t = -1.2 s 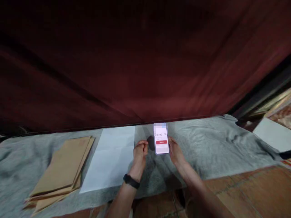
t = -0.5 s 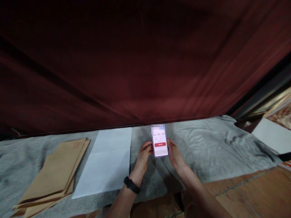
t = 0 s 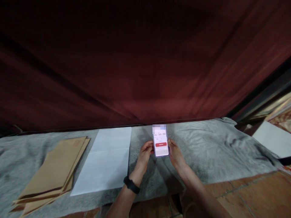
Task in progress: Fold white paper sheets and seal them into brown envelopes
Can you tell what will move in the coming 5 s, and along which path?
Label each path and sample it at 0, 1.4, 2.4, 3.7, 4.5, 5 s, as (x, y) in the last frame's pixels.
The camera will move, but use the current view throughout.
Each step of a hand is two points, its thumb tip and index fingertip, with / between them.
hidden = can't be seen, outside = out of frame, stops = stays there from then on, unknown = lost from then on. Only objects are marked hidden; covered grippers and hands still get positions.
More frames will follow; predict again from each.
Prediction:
smartphone in purple case: (161, 140) (196, 140) (201, 142) (213, 148) stops
left hand: (154, 146)/(155, 144) (130, 149)/(124, 141) (129, 151)/(124, 146) (127, 158)/(129, 149) (107, 153)/(96, 153) unknown
right hand: (166, 140)/(165, 142) (200, 139)/(200, 142) (205, 141)/(205, 143) (186, 142)/(186, 138) (127, 167)/(126, 162) (127, 166)/(125, 157)

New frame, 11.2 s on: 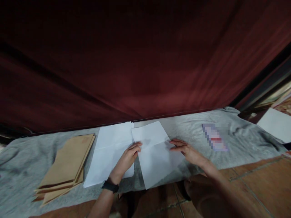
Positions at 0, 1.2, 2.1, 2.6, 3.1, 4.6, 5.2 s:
white paper sheet: (156, 151) (157, 147) (157, 147) (157, 147) (157, 147) (157, 147) (160, 145)
left hand: (136, 153)/(140, 155) (156, 155)/(153, 144) (167, 165)/(165, 154) (165, 174)/(168, 159) (167, 183)/(169, 165) (151, 175)/(158, 167) (148, 167)/(149, 165)
right hand: (176, 152)/(170, 151) (161, 157)/(158, 146) (149, 146)/(146, 140) (155, 135)/(155, 128) (148, 142)/(145, 135) (171, 167)/(163, 158) (181, 154)/(180, 159)

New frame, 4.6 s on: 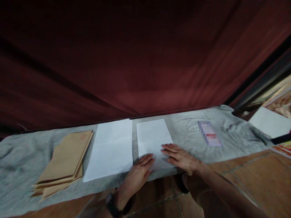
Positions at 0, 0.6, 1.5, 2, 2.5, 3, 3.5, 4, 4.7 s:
white paper sheet: (156, 144) (158, 141) (158, 137) stops
left hand: (149, 170)/(156, 161) (147, 161)/(147, 159) (143, 139)/(143, 144) (143, 138)/(143, 141) (143, 139)/(143, 142) (143, 138)/(143, 141) (144, 139)/(143, 145) (142, 138)/(143, 141) (141, 138)/(142, 140)
right hand: (169, 161)/(161, 153) (178, 149)/(177, 154) (172, 134)/(173, 138) (171, 133)/(172, 137) (173, 134)/(174, 139) (173, 135)/(172, 138) (173, 134)/(172, 137) (172, 132)/(172, 135) (173, 135)/(172, 138)

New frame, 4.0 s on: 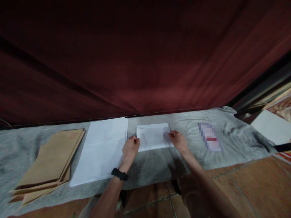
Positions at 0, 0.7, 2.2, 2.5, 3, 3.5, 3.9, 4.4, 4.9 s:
left hand: (137, 140)/(138, 143) (137, 139)/(137, 142) (137, 139)/(135, 140) (137, 140)/(135, 139) (137, 140)/(135, 140) (148, 147)/(152, 136) (150, 148)/(153, 138) stops
right hand: (170, 134)/(170, 137) (170, 137)/(170, 141) (168, 136)/(168, 133) (153, 144)/(152, 135) (153, 145)/(152, 137) (154, 146)/(152, 137) (155, 145)/(153, 137) (164, 139)/(165, 131) (156, 139)/(156, 131)

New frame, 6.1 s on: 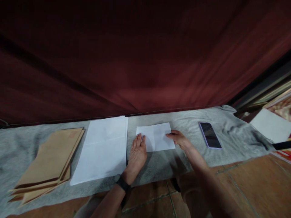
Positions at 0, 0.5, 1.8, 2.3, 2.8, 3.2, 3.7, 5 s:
white paper sheet: (155, 137) (159, 128) (159, 148) (160, 148) (156, 142) stops
left hand: (143, 147)/(145, 137) (146, 140)/(142, 133) (153, 159)/(150, 154) (155, 161)/(151, 157) (153, 155)/(150, 152) (150, 153)/(147, 151) (149, 154)/(145, 151) (138, 156)/(149, 147)
right hand: (166, 135)/(165, 135) (167, 135)/(167, 133) (151, 150)/(147, 142) (158, 136)/(157, 129) (168, 131)/(166, 127) (155, 151)/(152, 140) (157, 165)/(149, 153) (171, 155)/(159, 151)

